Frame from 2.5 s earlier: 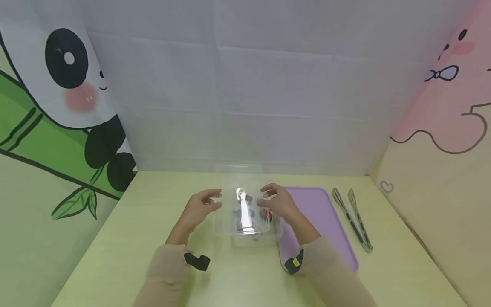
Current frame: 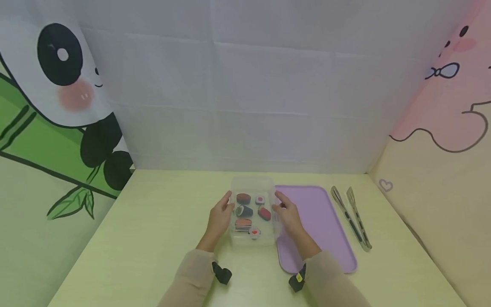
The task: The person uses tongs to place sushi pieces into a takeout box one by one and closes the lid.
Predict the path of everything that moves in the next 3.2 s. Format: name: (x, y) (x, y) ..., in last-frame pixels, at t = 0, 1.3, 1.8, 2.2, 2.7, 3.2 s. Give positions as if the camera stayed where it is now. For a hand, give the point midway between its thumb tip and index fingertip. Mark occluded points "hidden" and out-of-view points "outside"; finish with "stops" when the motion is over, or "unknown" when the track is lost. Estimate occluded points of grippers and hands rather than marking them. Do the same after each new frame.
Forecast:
left hand: (225, 196) (228, 205) (228, 204) (229, 194) (229, 189) (230, 181)
right hand: (267, 198) (266, 204) (265, 202) (264, 193) (264, 187) (261, 181)

